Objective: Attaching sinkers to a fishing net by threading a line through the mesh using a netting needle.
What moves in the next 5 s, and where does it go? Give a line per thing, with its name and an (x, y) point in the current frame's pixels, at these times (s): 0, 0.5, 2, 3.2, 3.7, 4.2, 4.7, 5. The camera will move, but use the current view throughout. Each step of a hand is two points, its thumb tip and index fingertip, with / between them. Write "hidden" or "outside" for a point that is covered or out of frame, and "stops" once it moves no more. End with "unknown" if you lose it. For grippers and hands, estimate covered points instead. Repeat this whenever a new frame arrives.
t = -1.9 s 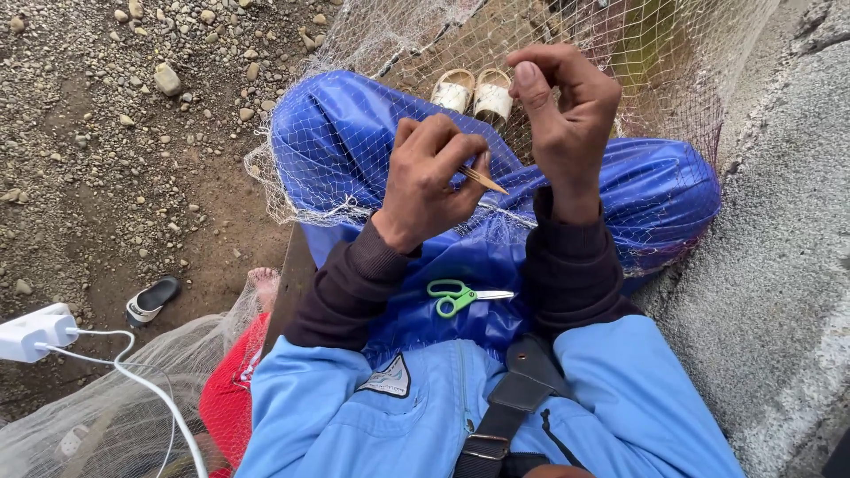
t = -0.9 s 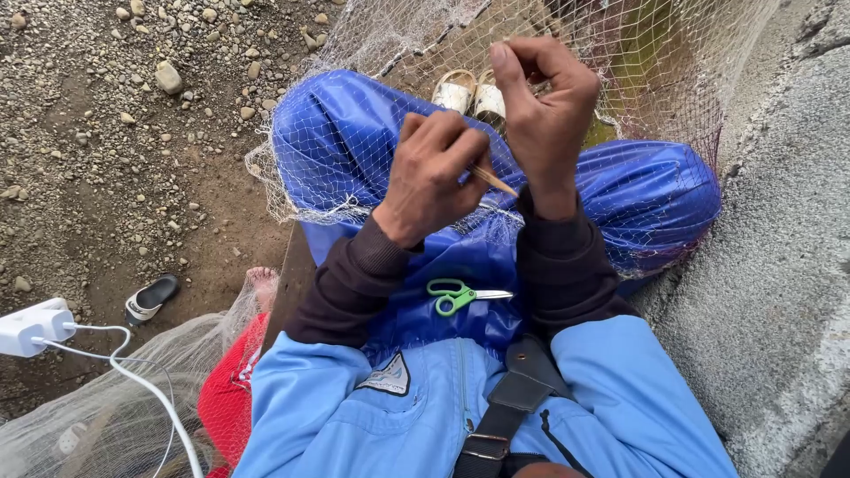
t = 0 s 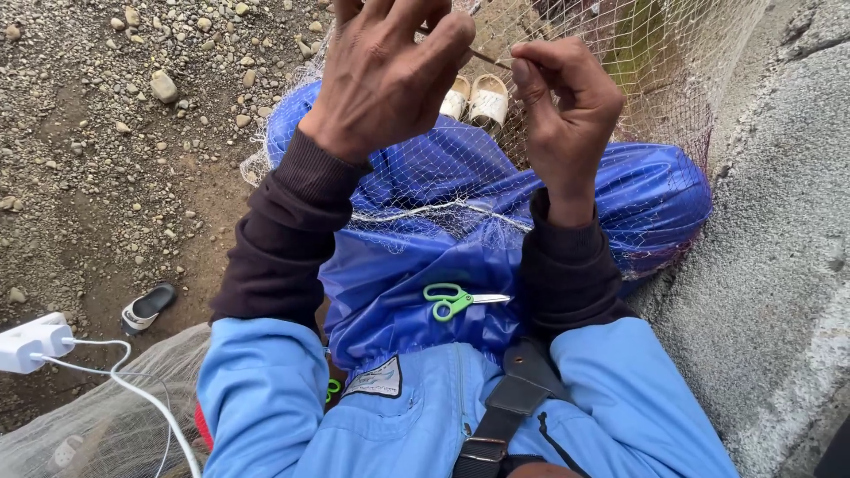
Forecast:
wooden netting needle: (470, 52) (459, 44) (396, 145) (488, 303) (506, 325) (487, 275) (482, 233) (402, 87)
thin white line: hidden hidden hidden (533, 170) (540, 187) (540, 242) hidden hidden
left hand: (464, 38)/(454, 36) (456, 31)/(446, 29) (480, 143)/(437, 80) (537, 300)/(577, 276) (554, 327)/(593, 307) (536, 269)/(544, 253) (507, 241)/(533, 209) (417, 71)/(449, 72)
right hand: (515, 60)/(516, 55) (513, 61)/(515, 56) (508, 55)/(510, 54) (485, 65)/(506, 61) (490, 53)/(499, 66) (521, 58)/(513, 61) (512, 57)/(515, 63) (506, 59)/(508, 58)

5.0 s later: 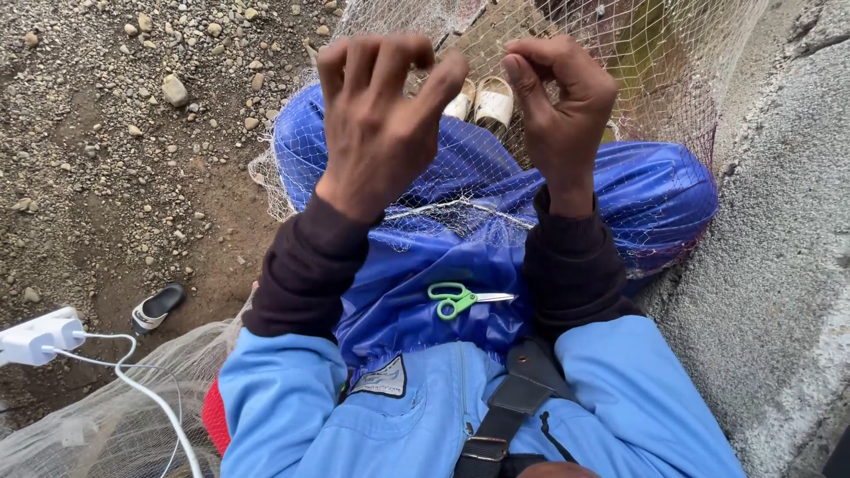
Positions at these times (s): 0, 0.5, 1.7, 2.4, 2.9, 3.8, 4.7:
wooden netting needle: (405, 82) (428, 43) (418, 24) (451, 75) (494, 211) (505, 298) (436, 41)
thin white line: hidden hidden hidden (582, 55) (537, 168) hidden hidden
left hand: (420, 66)/(452, 67) (441, 44)/(469, 48) (466, 28)/(471, 29) (513, 38)/outside (519, 230)/(552, 202) (536, 322)/(567, 335) (471, 33)/(457, 20)
right hand: (508, 55)/(510, 54) (512, 56)/(514, 48) (507, 54)/(511, 37) (498, 44)/(508, 64) (520, 51)/(528, 41) (511, 51)/(513, 30) (510, 58)/(510, 36)

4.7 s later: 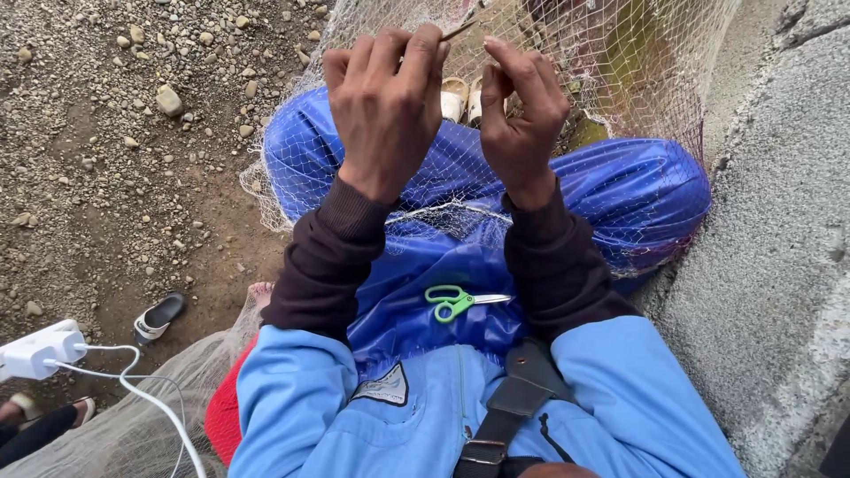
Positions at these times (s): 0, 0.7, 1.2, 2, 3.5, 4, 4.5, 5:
wooden netting needle: (414, 53) (462, 42) (429, 200) (458, 234) (451, 231) (455, 229) (452, 226) (453, 233)
white mesh fishing net: (525, 97) (515, 83) (521, 83) (508, 86) (518, 91) (513, 91) (501, 89) (502, 88)
left hand: (449, 44)/(435, 32) (555, 74)/(555, 57) (451, 189)/(426, 143) (476, 224)/(494, 203) (482, 225)/(492, 202) (483, 219)/(494, 200) (482, 214)/(488, 193) (474, 217)/(497, 197)
right hand: (491, 66)/(489, 45) (491, 66)/(493, 61) (519, 65)/(523, 40) (486, 57)/(482, 25) (488, 44)/(487, 24) (481, 31)/(480, 22) outside (505, 8)/(494, 8)

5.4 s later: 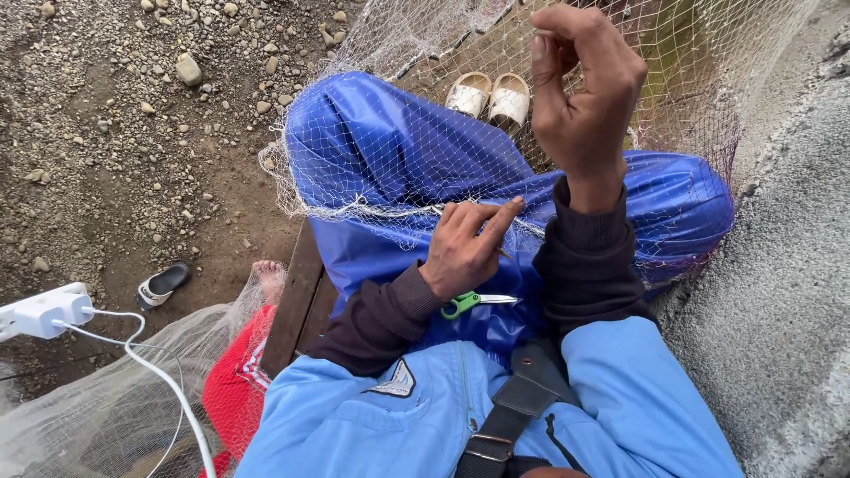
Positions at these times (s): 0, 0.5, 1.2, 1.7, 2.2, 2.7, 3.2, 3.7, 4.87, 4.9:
wooden netting needle: (473, 236) (483, 251) (415, 68) (435, 28) (463, 35) (557, 87) (435, 120) (504, 77) (540, 91) (543, 89)
white mesh fishing net: (545, 96) (550, 95) (559, 97) (562, 92) (562, 94) (561, 98) (567, 99) (567, 100) (580, 104) (580, 103)
left hand: (496, 218)/(518, 200) (498, 232)/(520, 215) (453, 62)/(456, 62) (449, 24)/(484, 16) (514, 60)/(518, 18) (615, 167)/(622, 153) (504, 113)/(494, 96) (530, 45)/outside (584, 63)/outside (586, 61)/outside
right hand: (537, 34)/(531, 25) (533, 31)/(535, 39) (536, 32)/(538, 38) (537, 32)/(538, 35) (539, 32)/(542, 28) (542, 36)/(545, 30) (540, 32)/(540, 29) (553, 28)/(542, 16) (548, 48)/(540, 73) (551, 48)/(539, 77)

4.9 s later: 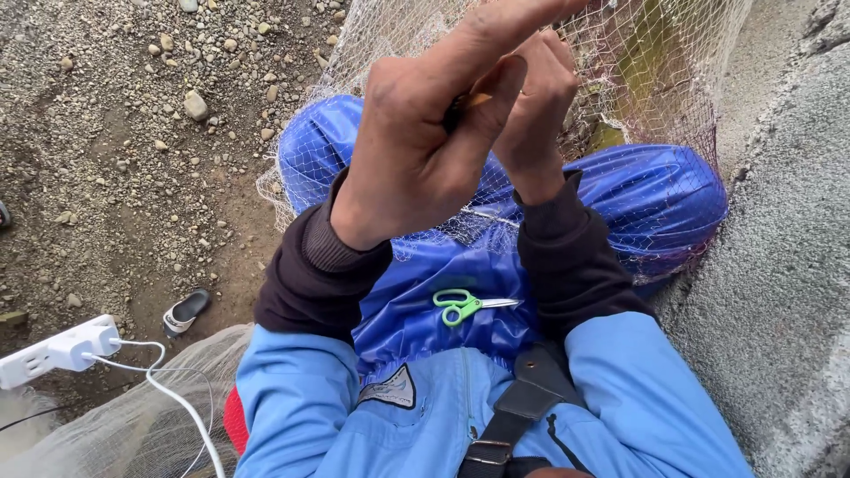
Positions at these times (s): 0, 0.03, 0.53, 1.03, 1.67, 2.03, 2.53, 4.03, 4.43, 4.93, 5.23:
wooden netting needle: (475, 100) (479, 96) (494, 87) (461, 207) (497, 274) (502, 260) (379, 78) (500, 136) (413, 115) (450, 139) (462, 232)
thin white line: hidden hidden hidden (559, 129) hidden hidden hidden hidden hidden hidden (475, 118)
left hand: (514, 68)/(556, 1) (516, 67)/outside (519, 64)/outside (510, 199)/(531, 174) (522, 283)/(556, 270) (529, 272)/(547, 239) (432, 62)/(423, 62) (528, 179)/(538, 174) (460, 126)/(506, 120) (531, 185)/(530, 127) (522, 227)/(519, 225)
right hand: (501, 54)/(499, 78) (503, 54)/(499, 81) (483, 52)/(491, 85) (509, 40)/(500, 53) (523, 99)/(504, 74) (479, 72)/(488, 70) (499, 54)/(502, 51) (495, 53)/(500, 59) stops

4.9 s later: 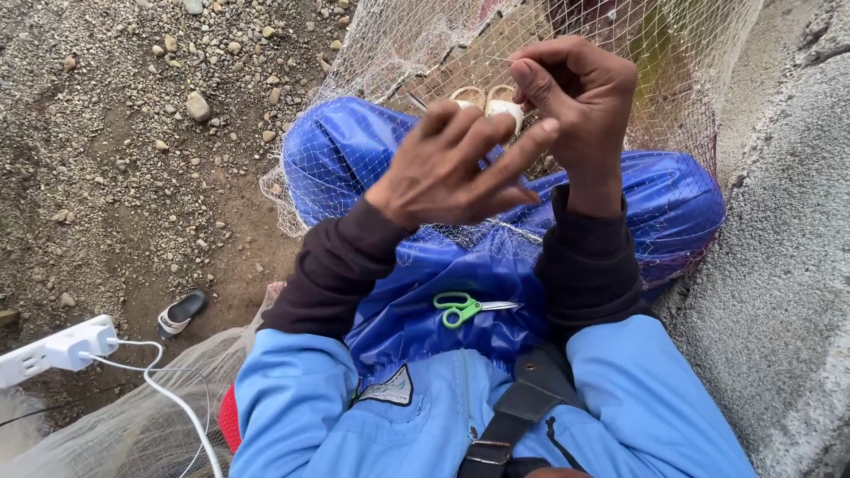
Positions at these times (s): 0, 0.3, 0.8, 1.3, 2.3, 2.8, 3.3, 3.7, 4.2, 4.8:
wooden netting needle: (458, 139) (469, 231) (454, 215) (457, 216) (476, 236) (465, 230) (438, 214) (391, 97) (425, 76) (481, 209)
white mesh fishing net: (541, 108) (539, 107) (531, 108) (522, 105) (520, 105) (521, 108) (524, 113) stops
left hand: (537, 186)/(538, 129) (527, 227)/(526, 223) (472, 198)/(480, 161) (479, 197)/(492, 173) (493, 221)/(511, 211) (496, 229)/(506, 204) (481, 202)/(484, 178) (433, 82)/(422, 77) (453, 83)/(445, 64) (529, 223)/(537, 223)
right hand: (511, 60)/(517, 65) (508, 60)/(511, 63) (505, 59)/(500, 62) (471, 72)/(474, 74) (479, 58)/(479, 73) (507, 53)/(490, 65) (499, 67)/(498, 70) (500, 66)/(499, 63) (505, 63)/(501, 59) (511, 53)/(507, 53)

